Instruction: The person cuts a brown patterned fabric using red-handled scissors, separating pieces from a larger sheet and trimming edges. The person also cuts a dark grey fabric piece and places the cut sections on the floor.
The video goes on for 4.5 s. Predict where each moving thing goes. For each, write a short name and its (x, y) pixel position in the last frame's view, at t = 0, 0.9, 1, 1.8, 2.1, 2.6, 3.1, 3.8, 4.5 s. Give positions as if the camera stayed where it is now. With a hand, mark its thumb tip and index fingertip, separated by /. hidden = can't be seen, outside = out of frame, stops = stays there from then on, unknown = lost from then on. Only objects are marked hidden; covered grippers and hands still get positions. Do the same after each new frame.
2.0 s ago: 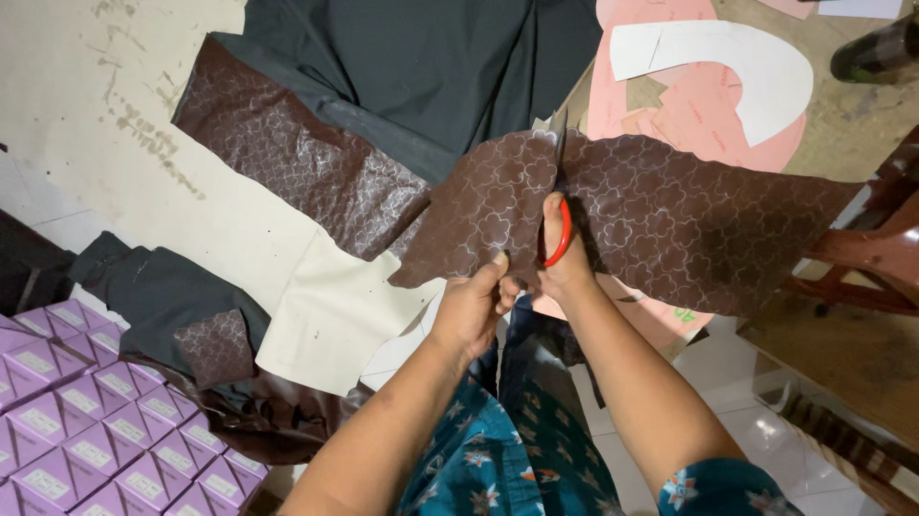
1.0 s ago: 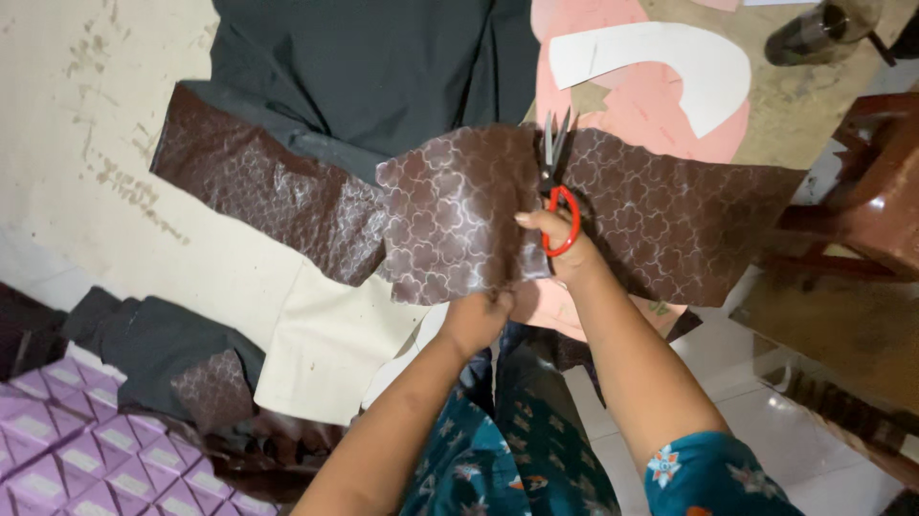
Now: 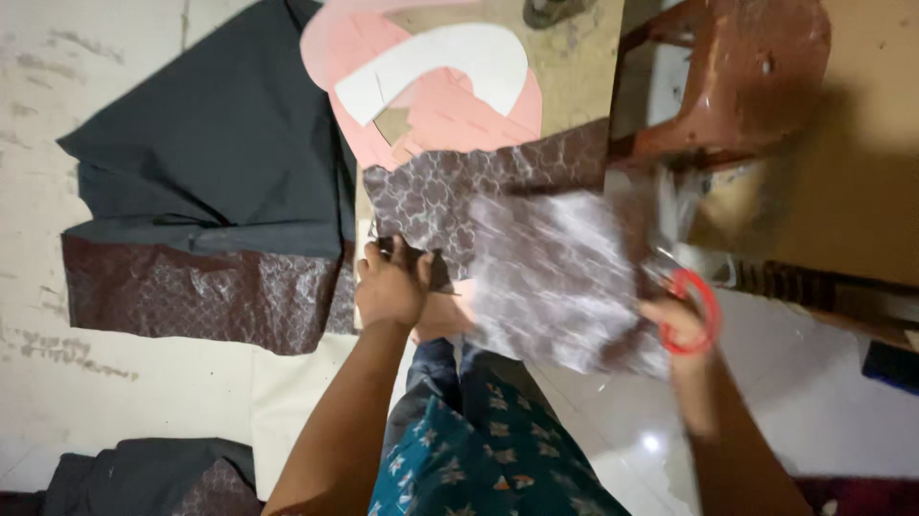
red-handled scissors: (679, 287) (612, 244) (633, 232) (95, 210) (169, 195) (201, 192) (203, 185) (292, 294) (299, 319)
long brown patterned fabric strip: (474, 186) (495, 210) (503, 199) outside outside (183, 387) (103, 264) (181, 306) (197, 334)
wide brown patterned fabric piece: (563, 280) (581, 326) (581, 326) hidden hidden hidden hidden hidden hidden
left hand: (420, 275)/(396, 241) (404, 264)/(399, 236) (414, 266)/(412, 234) (220, 498)/(184, 474) outside (232, 421)/(203, 405) (196, 328)/(181, 317) (255, 383)/(254, 378) (255, 345)/(265, 332)
right hand: (665, 302)/(664, 271) (585, 215)/(592, 225) (605, 205)/(617, 212) (115, 292)/(85, 245) (146, 245)/(149, 210) (191, 224)/(195, 201) (177, 198)/(186, 184) (298, 301)/(301, 284) (292, 316)/(311, 324)

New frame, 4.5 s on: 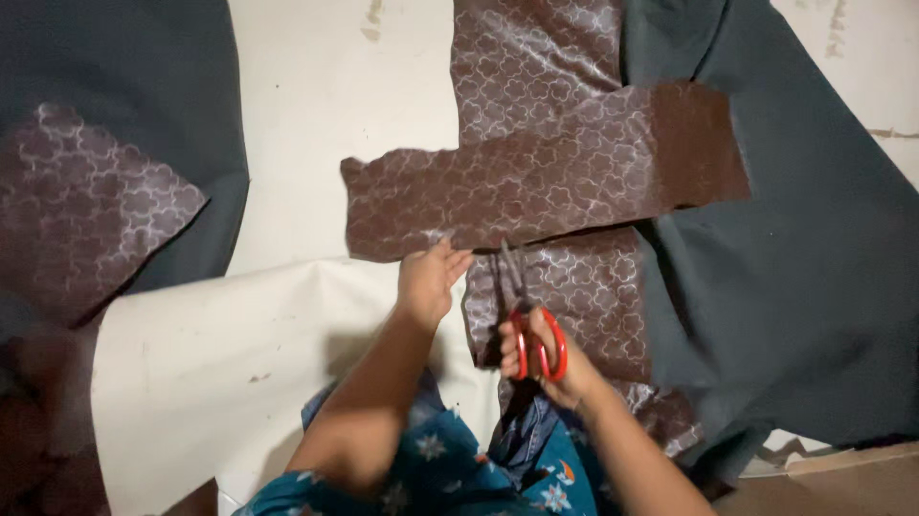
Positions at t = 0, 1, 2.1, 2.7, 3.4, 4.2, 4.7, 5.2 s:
red-handled scissors: (523, 315) (485, 322) (476, 309) (490, 295) (480, 288) (481, 280) (482, 261) (475, 257)
long brown patterned fabric strip: (546, 175) (540, 192) stops
left hand: (446, 233)/(456, 238) (447, 259)/(451, 259) (446, 264)/(453, 263) stops
right hand: (540, 312)/(505, 330) (493, 320)/(469, 343) (482, 304)/(463, 330) (497, 287)/(484, 317) (478, 283)/(467, 309) (473, 275)/(472, 299) (478, 260)/(480, 285) (467, 257)/(475, 281)

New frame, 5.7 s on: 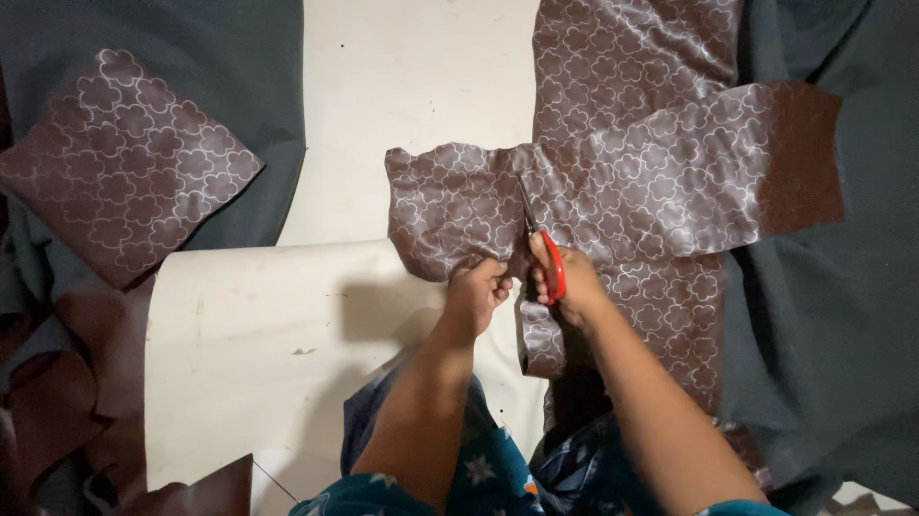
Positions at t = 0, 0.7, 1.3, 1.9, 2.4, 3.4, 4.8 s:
red-handled scissors: (540, 238) (553, 232) (554, 221) (540, 226) (530, 224) (515, 226) (577, 327)
long brown patterned fabric strip: (617, 183) (619, 179) (620, 178) (620, 180) (619, 181) (625, 188) (704, 159)
small brown patterned fabric piece: hidden hidden hidden hidden hidden (446, 226) (523, 310)
left hand: (504, 261)/(503, 264) (504, 262)/(506, 263) (505, 263)/(508, 265) (506, 261)/(509, 263) (505, 261)/(508, 266) (502, 272)/(506, 278) (510, 342)/(501, 307)
right hand: (533, 239)/(533, 264) (552, 233)/(548, 257) (553, 225)/(550, 251) (532, 228)/(540, 254) (522, 223)/(531, 252) (505, 224)/(510, 255) (576, 338)/(599, 320)

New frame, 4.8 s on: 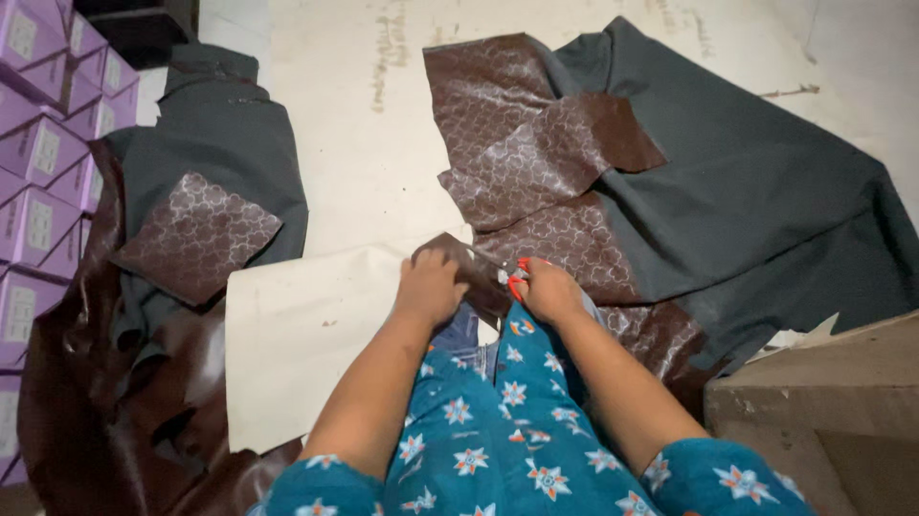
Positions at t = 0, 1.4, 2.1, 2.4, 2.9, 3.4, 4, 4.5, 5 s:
red-handled scissors: (514, 277) (531, 262) (531, 264) (541, 255) (537, 258) (536, 264) (552, 265) (591, 250) (610, 299)
long brown patterned fabric strip: (549, 158) (549, 158) (549, 158) (549, 158) (549, 158) (549, 158) (561, 161) (528, 258) (553, 274)
small brown patterned fabric piece: (471, 272) (469, 271) (469, 276) (494, 253) (415, 251) (411, 241) stops
left hand: (466, 288)/(454, 272) (459, 295)/(445, 289) (458, 293)/(447, 290) (439, 250)/(444, 232) (408, 276)/(416, 272) (481, 234)/(462, 232) (506, 215)/(493, 201) (452, 306)/(457, 284) (422, 303)/(390, 264)
right hand: (514, 282)/(528, 268) (536, 274)/(551, 269) (536, 273)/(550, 269) (538, 260)/(561, 254) (535, 264)/(553, 261) (539, 271)/(551, 264) (551, 274)/(566, 271) (565, 251)/(580, 256) (584, 297)/(613, 297)

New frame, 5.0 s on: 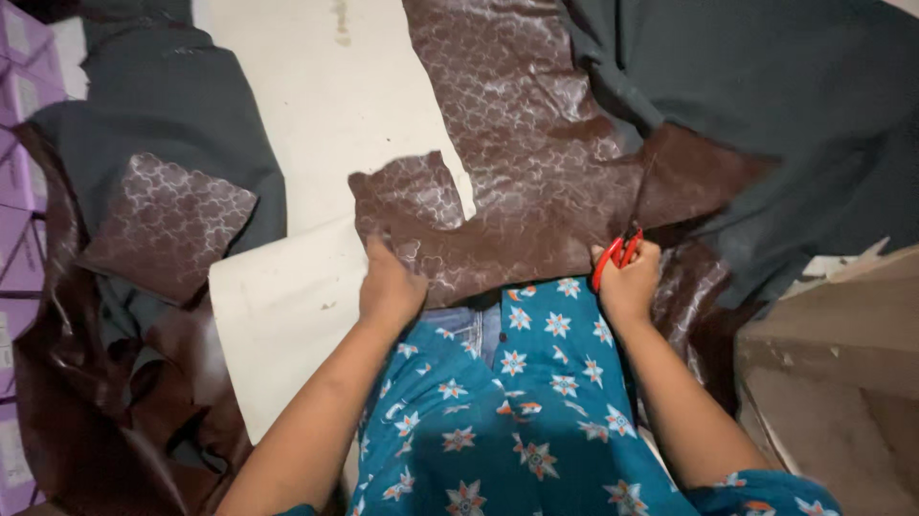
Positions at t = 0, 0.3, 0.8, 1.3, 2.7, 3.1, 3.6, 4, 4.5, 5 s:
red-handled scissors: (625, 244) (633, 240) (655, 200) (575, 267) (429, 223) (413, 219) (436, 212) (447, 177) (444, 159) (457, 165)
long brown patterned fabric strip: (560, 222) (564, 229) (518, 175) (480, 138) (426, 158) (425, 165) (434, 148) (402, 66) (369, 13) (367, 48)
left hand: (416, 272)/(376, 231) (512, 299)/(505, 273) (484, 208)/(507, 202) (454, 141)/(487, 131) (367, 150)/(377, 142) (364, 158)/(373, 152) (372, 149)/(397, 137) (382, 90)/(410, 73) (361, 51)/(385, 24) (386, 98)/(420, 93)
right hand: (596, 244)/(628, 241) (602, 240)/(625, 241) (602, 204)/(619, 209) (569, 271)/(549, 258) (428, 207)/(408, 248) (410, 205)/(393, 246) (430, 199)/(424, 238) (449, 172)/(434, 205) (439, 160)/(430, 191) (442, 153)/(433, 189)

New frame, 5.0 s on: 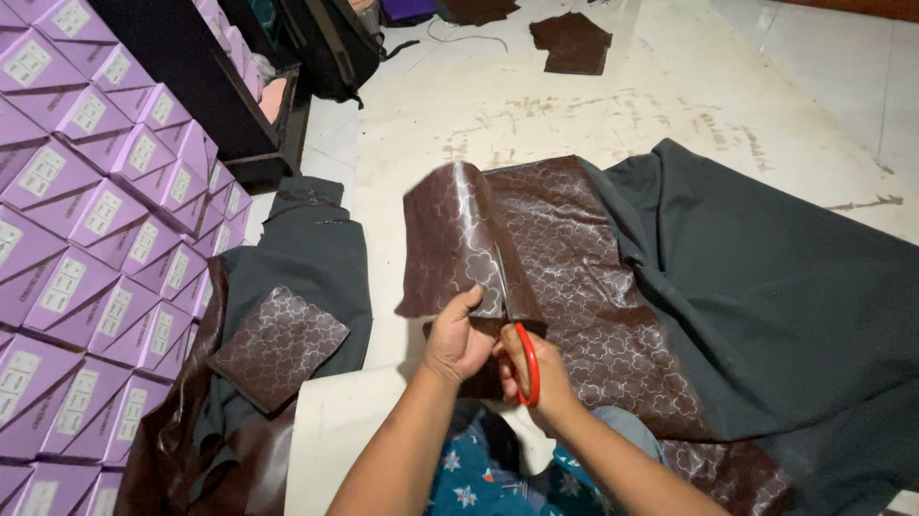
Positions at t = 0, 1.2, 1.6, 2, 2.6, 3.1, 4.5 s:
red-handled scissors: (520, 338) (585, 381) (579, 379) (573, 372) (571, 377) (572, 378) (582, 369)
long brown patterned fabric strip: (467, 251) (471, 303) (475, 307) (469, 309) (474, 315) (475, 315) (502, 345)
left hand: (474, 285)/(499, 285) (438, 247)/(452, 207) (438, 258)/(456, 218) (441, 262)/(458, 224) (442, 267)/(461, 226) (444, 269)/(462, 229) (492, 298)/(519, 245)
right hand: (510, 328)/(498, 354) (581, 369)/(554, 393) (603, 364)/(553, 391) (562, 365)/(558, 393) (577, 361)/(574, 411) (580, 365)/(575, 414) (568, 372)/(578, 387)

